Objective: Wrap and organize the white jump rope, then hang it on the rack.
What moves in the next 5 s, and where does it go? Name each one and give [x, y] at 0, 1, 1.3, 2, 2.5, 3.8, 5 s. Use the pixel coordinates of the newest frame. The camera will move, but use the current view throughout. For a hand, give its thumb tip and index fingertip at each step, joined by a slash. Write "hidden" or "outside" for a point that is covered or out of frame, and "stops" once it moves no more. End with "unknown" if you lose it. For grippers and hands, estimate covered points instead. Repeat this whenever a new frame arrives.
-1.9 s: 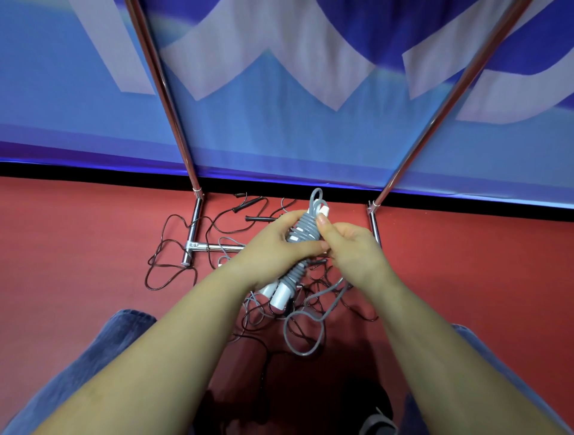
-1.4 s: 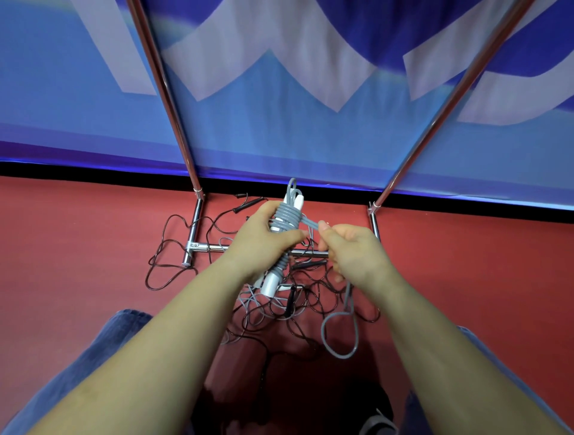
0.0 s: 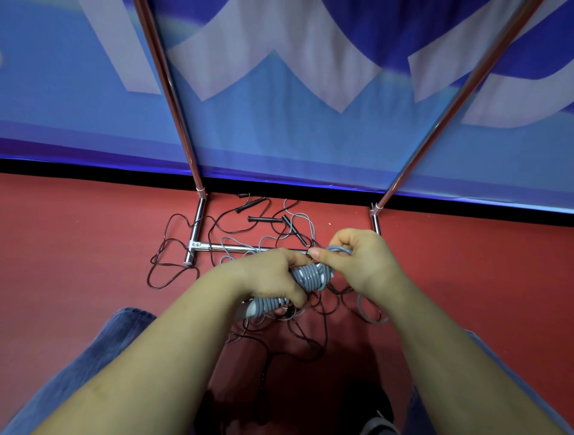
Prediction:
white-handled jump rope with gray cord: [296, 285] [301, 262] [293, 246] [292, 241] [309, 294] [304, 242] [299, 263]
left hand: [305, 306]/[319, 283] [328, 272]/[339, 264] [319, 256]/[316, 232] [299, 253]/[299, 222] [305, 319]/[324, 297] [324, 257]/[318, 235] [335, 216]/[331, 225]
right hand: [308, 247]/[331, 260] [331, 220]/[319, 222] [326, 225]/[318, 233] [297, 258]/[309, 276] [311, 272]/[321, 267] [331, 216]/[327, 239] [321, 226]/[326, 232]

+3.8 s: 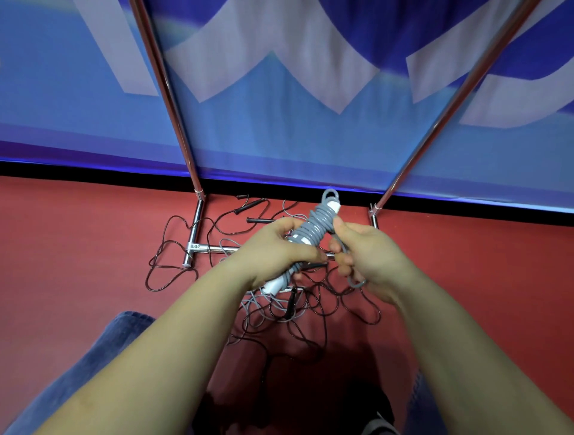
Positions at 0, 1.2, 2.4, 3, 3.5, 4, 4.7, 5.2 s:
white-handled jump rope with gray cord: [303, 244] [298, 265] [274, 312] [272, 302] [284, 293] [286, 268] [300, 270] [307, 247]
left hand: [323, 259]/[317, 237] [334, 218]/[330, 227] [331, 309]/[319, 300] [319, 296]/[323, 286] [326, 286]/[333, 275] [322, 236]/[322, 237] [335, 251]/[324, 245] [325, 247]/[311, 232]
right hand: [330, 218]/[326, 241] [320, 228]/[325, 234] [300, 287]/[325, 289] [305, 284]/[331, 286] [328, 252]/[347, 271] [330, 220]/[338, 212] [336, 228]/[337, 230] [316, 231]/[317, 221]

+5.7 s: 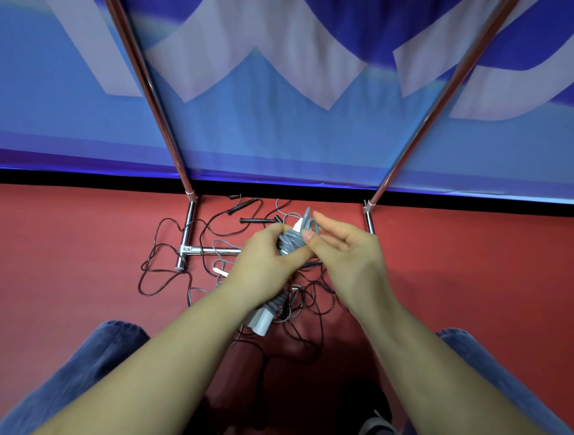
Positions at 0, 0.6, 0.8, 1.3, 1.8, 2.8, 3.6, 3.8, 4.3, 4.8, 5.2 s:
white-handled jump rope with gray cord: [283, 269] [285, 275] [293, 257] [296, 253] [295, 241] [326, 177] outside outside outside outside outside
left hand: [319, 245]/[303, 246] [324, 253]/[311, 244] [322, 260]/[304, 250] [315, 262]/[304, 236] [324, 251]/[316, 222] unknown
right hand: [303, 233]/[307, 208] [312, 229]/[315, 222] [317, 235]/[315, 222] [311, 243]/[306, 229] [348, 197]/[348, 209] unknown

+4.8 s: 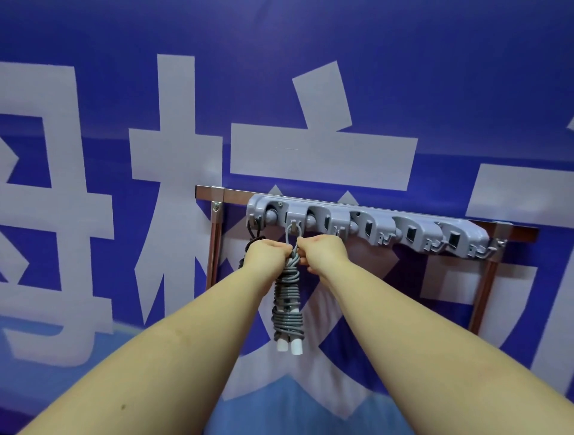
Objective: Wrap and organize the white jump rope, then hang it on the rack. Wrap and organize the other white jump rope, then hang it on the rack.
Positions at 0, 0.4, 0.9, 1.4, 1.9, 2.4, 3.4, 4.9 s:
white-handled jump rope with gray cord: [288, 300] [289, 271] [289, 271] [289, 271] [289, 271] hidden hidden hidden
left hand: [289, 247]/[294, 250] [296, 253]/[290, 228] [341, 351]/[335, 286] outside/[313, 392] outside outside outside outside
right hand: [295, 243]/[293, 253] [304, 254]/[315, 233] [370, 389]/[361, 290] outside/[336, 395] outside outside outside outside

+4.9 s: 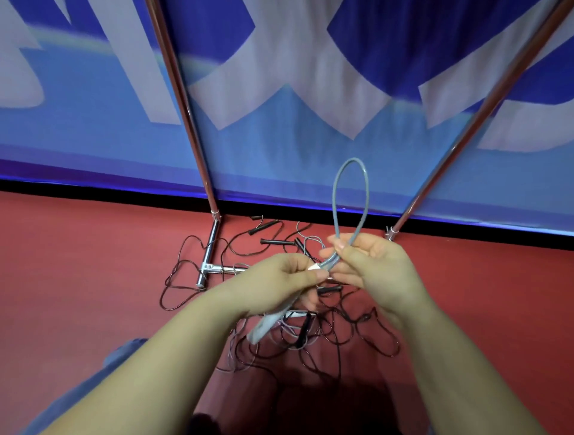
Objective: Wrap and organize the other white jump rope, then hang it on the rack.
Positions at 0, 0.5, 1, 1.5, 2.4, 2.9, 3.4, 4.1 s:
white-handled jump rope with gray cord: [285, 303] [287, 217] [272, 230] [240, 244] [268, 277] [264, 253] [278, 279] [269, 257]
left hand: [325, 273]/[319, 286] [290, 218]/[291, 221] [301, 225]/[301, 233] [276, 209]/[280, 218] [312, 262]/[314, 274] [287, 220]/[302, 223] [316, 255]/[323, 265] [297, 232]/[309, 229]
right hand: [332, 240]/[325, 239] [288, 286]/[285, 259] [292, 264]/[286, 263] [333, 243]/[321, 251] [366, 221]/[348, 223] [308, 270]/[308, 279] [360, 225]/[350, 225] [311, 261]/[311, 267]

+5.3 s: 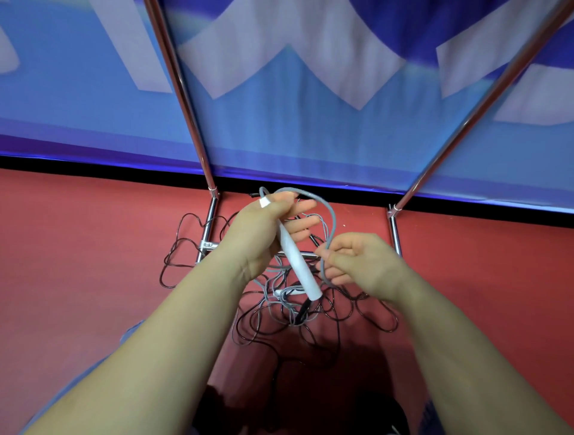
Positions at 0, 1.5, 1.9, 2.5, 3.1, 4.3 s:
white-handled jump rope with gray cord: [292, 251] [289, 273] [294, 273] [292, 258] [297, 270] [291, 271]
left hand: [294, 196]/[304, 192] [323, 247]/[337, 239] [315, 235]/[327, 236] [309, 210]/[319, 209] [319, 225]/[323, 230] [316, 229]/[320, 232]
right hand: [317, 252]/[316, 259] [340, 226]/[331, 229] [352, 219]/[347, 205] [335, 225]/[331, 229] [347, 226]/[344, 211] [340, 231]/[333, 218]

